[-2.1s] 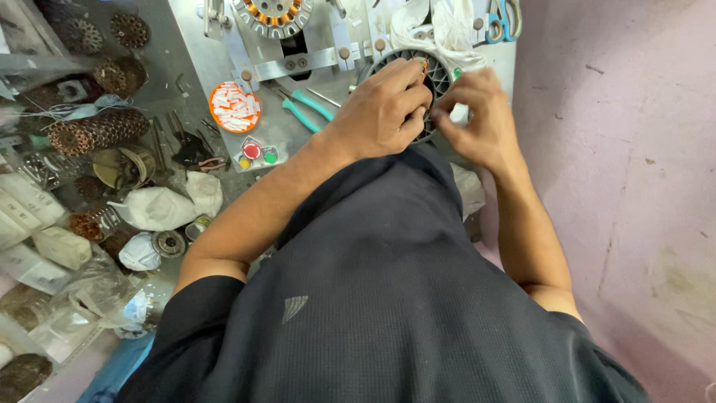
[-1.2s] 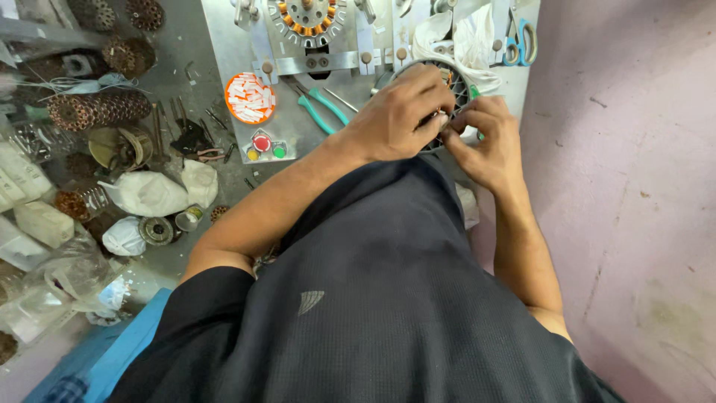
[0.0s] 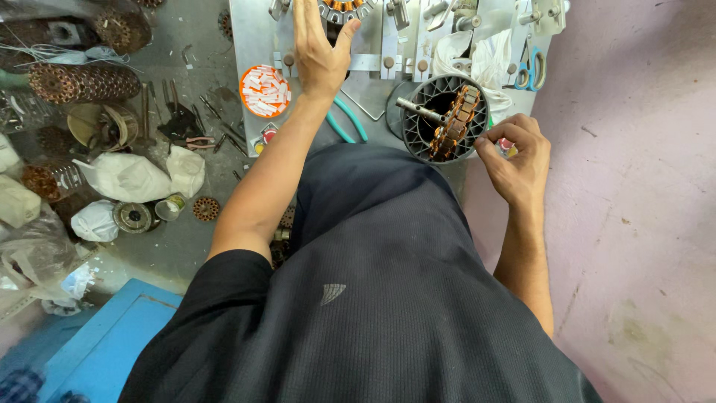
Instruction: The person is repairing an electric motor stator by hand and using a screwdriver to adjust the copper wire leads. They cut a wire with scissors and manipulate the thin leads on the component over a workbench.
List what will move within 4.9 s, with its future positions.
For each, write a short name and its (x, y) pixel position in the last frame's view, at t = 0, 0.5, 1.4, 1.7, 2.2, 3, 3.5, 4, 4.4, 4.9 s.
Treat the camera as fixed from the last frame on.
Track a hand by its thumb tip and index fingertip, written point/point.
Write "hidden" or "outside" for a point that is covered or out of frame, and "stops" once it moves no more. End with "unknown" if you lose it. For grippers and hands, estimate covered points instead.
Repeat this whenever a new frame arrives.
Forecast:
copper-wound stator with steel shaft: (454, 122) (454, 122) hidden hidden (450, 130) (453, 120) (451, 122) (460, 122) (467, 127) (471, 125)
left hand: (355, 23)/outside (450, 108)/(457, 68) (457, 130)/(458, 128) (457, 128)/(454, 130) (474, 120)/(472, 112) (448, 94)/(442, 93) (423, 113)/(418, 108) (436, 132)/(439, 122) (394, 133)/(390, 123) (444, 127)/(442, 124)
right hand: (481, 141)/(484, 140) (479, 144)/(484, 142) (476, 141)/(482, 139) (484, 138)/(489, 135) (467, 141)/(469, 136) (462, 127)/(481, 115) (471, 129)/(493, 114) (438, 152)/(494, 120) (446, 146)/(502, 109) (426, 174)/(426, 166)

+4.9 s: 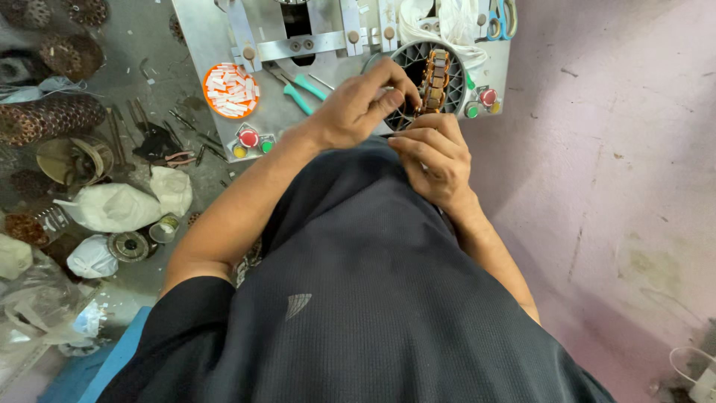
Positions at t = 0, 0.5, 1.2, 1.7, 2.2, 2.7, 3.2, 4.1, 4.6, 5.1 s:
copper-wound stator with steel shaft: (434, 87) (438, 87) (431, 93) (433, 94) (427, 93) (423, 93) (422, 91) (419, 88) (420, 94) (420, 94)
left hand: (407, 95)/(405, 91) (411, 94)/(410, 89) (402, 88)/(397, 95) (405, 104)/(396, 98) (436, 90)/(432, 80) (427, 104)/(426, 90) (427, 102)/(423, 93) (427, 106)/(423, 98) (431, 107)/(430, 98) (432, 109)/(430, 100)
right hand: (399, 147)/(397, 138) (438, 129)/(441, 127) (449, 116)/(454, 115) (474, 93)/(481, 88) (484, 86)/(479, 76) (484, 86)/(500, 81) (457, 110)/(453, 100) (445, 110)/(449, 106) (440, 116)/(443, 110) (452, 97)/(458, 95)

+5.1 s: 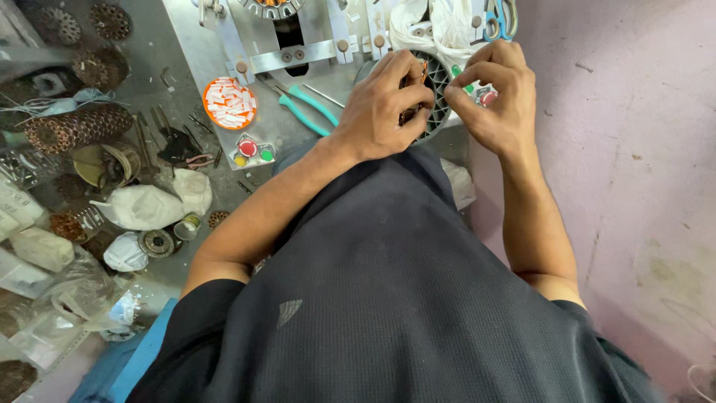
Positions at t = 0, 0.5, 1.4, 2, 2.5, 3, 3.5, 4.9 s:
blue-handled scissors: (499, 15) (499, 15) (499, 15) (499, 15) (499, 15) (499, 15) (499, 15) (584, 141)
left hand: (427, 113)/(425, 103) (429, 113)/(428, 101) (429, 113)/(430, 101) (428, 100)/(430, 96) (455, 64)/(457, 58) (408, 70)/(409, 71) (394, 85)/(395, 74) (437, 85)/(437, 83)
right hand: (449, 99)/(455, 96) (448, 123)/(451, 115) (448, 115)/(451, 110) (462, 115)/(462, 109) (445, 96)/(452, 91) (438, 105)/(450, 95) (503, 73)/(508, 77) (541, 200)/(510, 167)

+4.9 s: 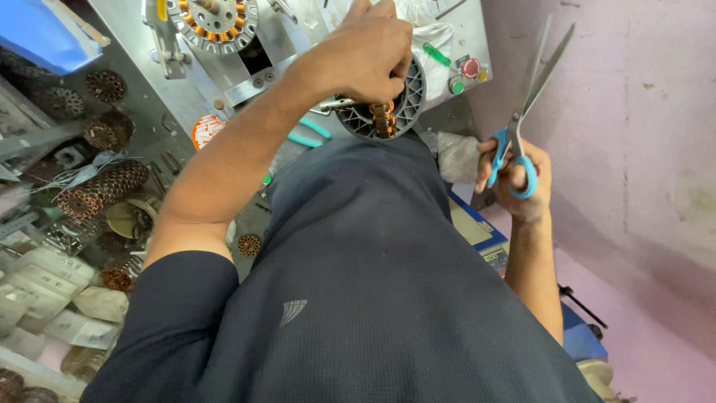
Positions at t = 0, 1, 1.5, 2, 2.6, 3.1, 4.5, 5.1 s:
copper-wound stator with steel shaft: (381, 106) (377, 111) (376, 108) (375, 107) (378, 107) (310, 119) stops
blue-handled scissors: (517, 125) (428, 173) (427, 170) (421, 163) (422, 162) (433, 140) (436, 86) (428, 50)
left hand: (388, 83)/(388, 80) (408, 82)/(405, 77) (408, 73)/(405, 72) (412, 64)/(408, 65) (413, 66)/(411, 63) (311, 33)/(314, 34) (203, 29)/(197, 28) (179, 25)/(173, 22)
right hand: (518, 178)/(486, 147) (439, 207)/(438, 198) (439, 205)/(437, 193) (443, 193)/(432, 187) (445, 192)/(434, 188) (437, 169)/(448, 158) (440, 87)/(457, 84) (431, 63)/(450, 54)

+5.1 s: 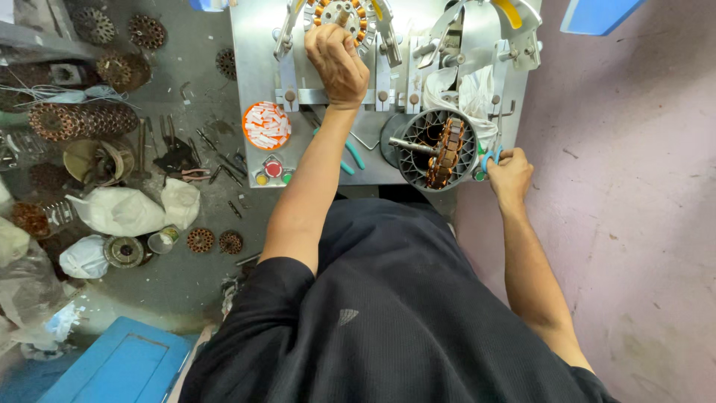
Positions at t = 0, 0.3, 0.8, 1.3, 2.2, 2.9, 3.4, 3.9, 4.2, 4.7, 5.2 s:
blue-handled scissors: (496, 146) (500, 138) (519, 165) stops
left hand: (350, 36)/(348, 31) (345, 45)/(346, 46) (412, 175)/(409, 175) (414, 188)/(407, 180) (425, 175)/(418, 176) (417, 180)/(415, 183) (422, 182)/(423, 173) (408, 167)/(406, 161) (408, 185)/(406, 177) (408, 179)/(404, 174) (406, 182)/(410, 175)
right hand: (488, 156)/(503, 156) (490, 151)/(507, 148) (432, 184)/(418, 169) (422, 185)/(425, 179) (432, 182)/(438, 174) (424, 183)/(430, 176) (431, 181)/(440, 160) (419, 172)/(424, 165) (418, 180)/(416, 171) (417, 179)/(421, 176) (422, 185)/(423, 178)

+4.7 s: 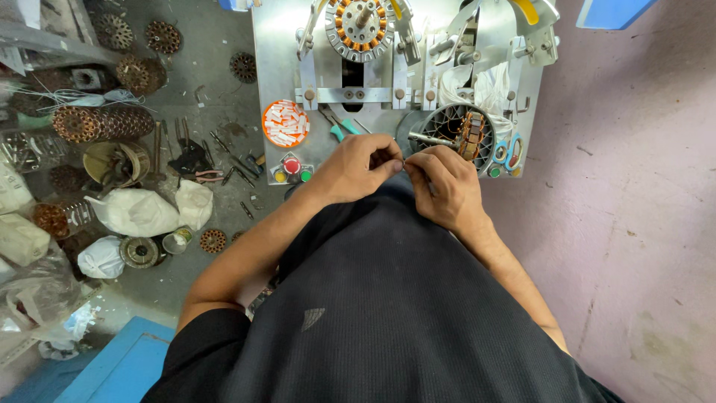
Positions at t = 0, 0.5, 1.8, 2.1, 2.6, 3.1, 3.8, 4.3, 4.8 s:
left hand: (400, 165)/(396, 160) (397, 168)/(401, 160) (396, 145)/(394, 145) (392, 169)/(388, 162) (394, 151)/(391, 148) (382, 144)/(380, 139) (399, 166)/(401, 156) (391, 169)/(384, 155) (395, 174)/(394, 158)
right hand: (409, 164)/(412, 160) (413, 170)/(414, 163) (406, 157)/(411, 152) (403, 165)/(405, 158) (398, 160)/(400, 142) (412, 162)/(413, 157) (412, 166)/(410, 159) (400, 178)/(399, 152) (404, 179)/(405, 175)

